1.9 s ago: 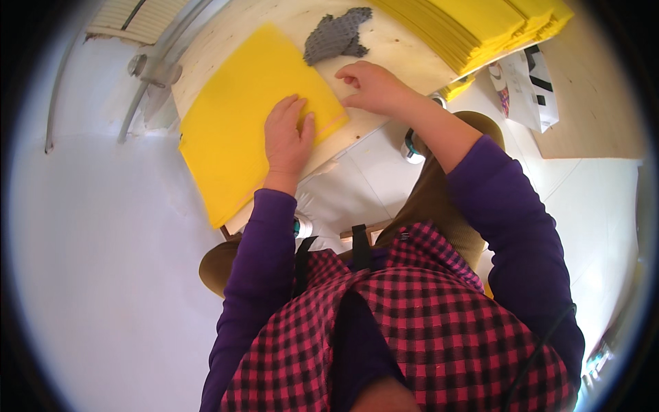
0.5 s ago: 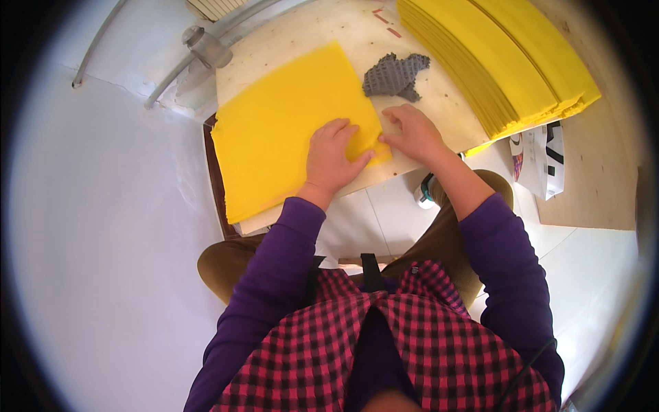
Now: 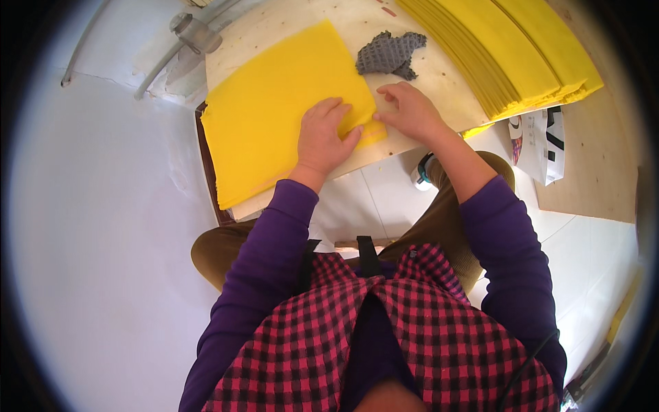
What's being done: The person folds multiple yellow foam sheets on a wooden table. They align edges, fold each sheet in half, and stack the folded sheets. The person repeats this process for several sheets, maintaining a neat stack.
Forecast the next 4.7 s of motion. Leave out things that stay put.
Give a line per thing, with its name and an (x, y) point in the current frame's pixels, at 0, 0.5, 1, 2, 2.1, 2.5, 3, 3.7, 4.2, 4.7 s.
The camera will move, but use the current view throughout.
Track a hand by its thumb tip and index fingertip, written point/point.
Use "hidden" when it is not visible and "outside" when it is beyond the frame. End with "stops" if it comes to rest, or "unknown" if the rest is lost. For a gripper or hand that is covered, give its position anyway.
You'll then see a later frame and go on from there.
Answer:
left hand: (357, 129)/(349, 109) (357, 128)/(348, 109) (356, 125)/(348, 108) (353, 124)/(348, 107) (353, 124)/(348, 107) (356, 128)/(348, 105) (359, 134)/(351, 106) (360, 138)/(353, 108) (352, 124)/(349, 109) (343, 117)/(342, 109)
right hand: (377, 116)/(383, 93) (381, 114)/(382, 92) (382, 117)/(379, 91) (379, 111)/(375, 106) (384, 110)/(379, 104) (399, 105)/(397, 99) (409, 98)/(408, 93) (386, 72)/(382, 64) (396, 90)/(403, 95) (385, 122)/(381, 114)

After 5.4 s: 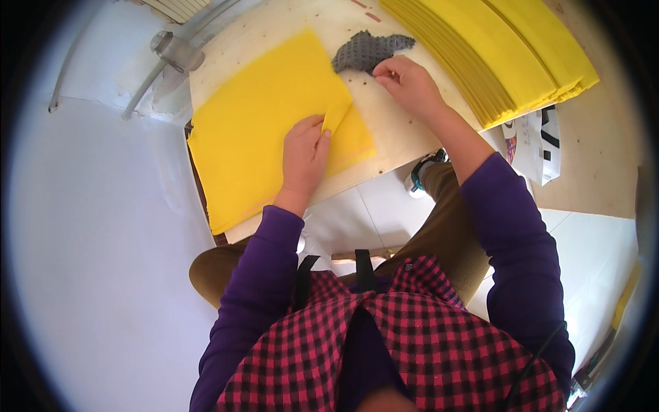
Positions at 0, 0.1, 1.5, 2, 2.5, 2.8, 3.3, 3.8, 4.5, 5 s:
gray textured cloth: (368, 50) (368, 50) (390, 87) (397, 89) (423, 89) stops
right hand: (378, 80)/(378, 74) (379, 68)/(378, 60) (383, 97)/(382, 96) (384, 98)/(380, 92) (371, 115)/(367, 107) (366, 135)/(363, 125) (362, 128)/(361, 124) (353, 124)/(354, 121) (360, 121)/(359, 116) (364, 133)/(364, 128)

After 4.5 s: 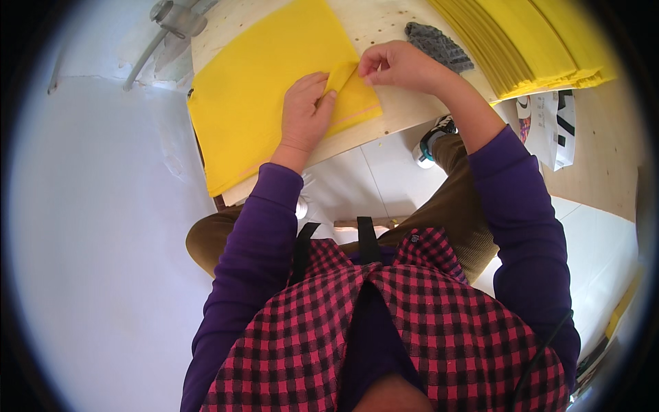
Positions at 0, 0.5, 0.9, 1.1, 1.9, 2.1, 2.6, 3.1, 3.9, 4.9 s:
gray textured cloth: (440, 46) (440, 46) (440, 46) (440, 46) (440, 46) (440, 46) (423, 55) (437, 50) stops
left hand: (334, 94)/(332, 83) (335, 95)/(333, 84) (346, 104)/(338, 85) (346, 105)/(340, 85) (335, 97)/(336, 83) (334, 97)/(336, 83) (332, 96)/(331, 85) (333, 95)/(332, 84) (343, 101)/(338, 84) (344, 102)/(338, 84)
right hand: (366, 80)/(366, 75) (371, 92)/(371, 87) (364, 87)/(366, 84) (362, 86)/(365, 82) (375, 98)/(372, 92) (373, 96)/(370, 91) (403, 55)/(415, 52) (382, 84)/(379, 76) (365, 81)/(365, 78) (369, 86)/(367, 83)

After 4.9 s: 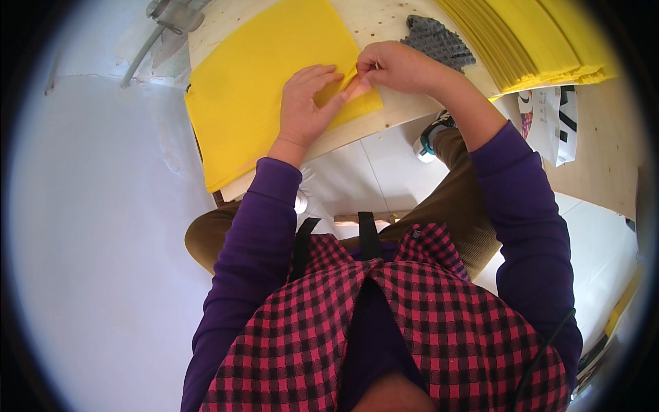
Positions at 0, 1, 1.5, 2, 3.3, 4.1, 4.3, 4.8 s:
gray textured cloth: (439, 42) (439, 42) (439, 42) (439, 42) (439, 42) (439, 42) (439, 42) (424, 50)
right hand: (369, 79)/(367, 76) (375, 93)/(374, 85) (369, 84)/(371, 80) (365, 82)/(371, 80) (355, 74)/(359, 72) (377, 95)/(374, 89) (369, 84)/(375, 80) (408, 44)/(425, 44)

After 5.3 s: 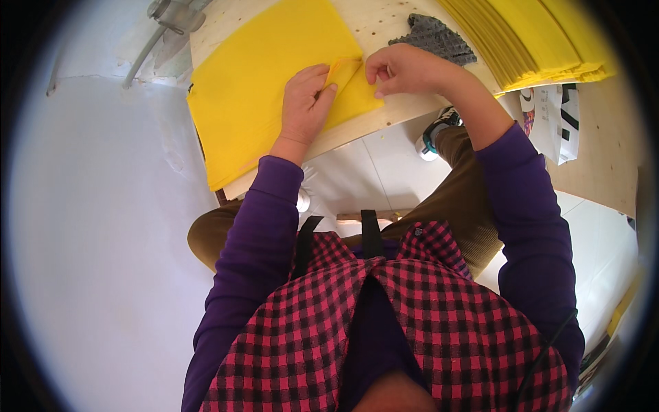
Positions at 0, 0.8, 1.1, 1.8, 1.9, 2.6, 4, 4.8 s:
left hand: (335, 87)/(335, 76) (344, 93)/(338, 78) (343, 96)/(338, 77) (340, 93)/(337, 77) (341, 93)/(338, 77) (349, 100)/(339, 77) (336, 91)/(338, 78) (310, 111)/(304, 85)
right hand: (383, 91)/(380, 79) (363, 82)/(371, 78) (357, 74)/(362, 71) (370, 88)/(371, 84) (367, 87)/(368, 82) (359, 78)/(366, 75) (371, 100)/(370, 85) (353, 67)/(349, 60)

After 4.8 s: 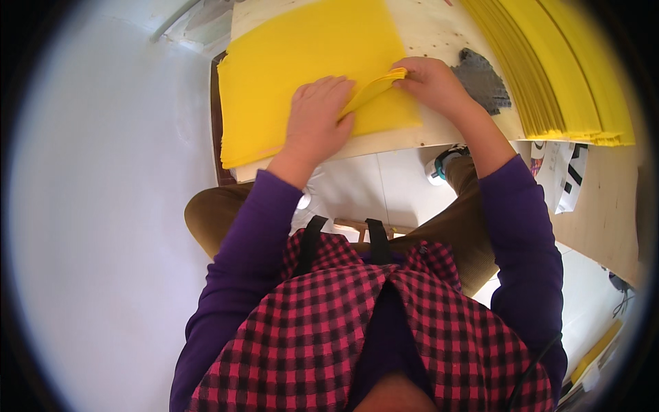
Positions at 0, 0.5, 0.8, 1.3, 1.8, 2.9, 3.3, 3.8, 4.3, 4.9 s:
bunch of thin yellow sheets: (309, 70) (301, 67) (291, 64) (298, 58) (302, 58) (304, 61) (297, 61) (305, 60) (297, 60) (297, 60)
left hand: (346, 113)/(347, 85) (223, 131)/(221, 123) (213, 114)/(218, 107) (223, 105)/(230, 102) (227, 103)/(231, 101) (230, 105)/(230, 105) (231, 105)/(227, 105) (234, 105)/(228, 105) (220, 103)/(210, 94) (292, 107)/(282, 82)
right hand: (397, 81)/(394, 74) (403, 64)/(401, 59) (408, 56)/(404, 53) (407, 49)/(407, 51) (402, 51)/(408, 43) (402, 57)/(410, 38) (377, 47)/(384, 22) (313, 78)/(333, 42) unknown

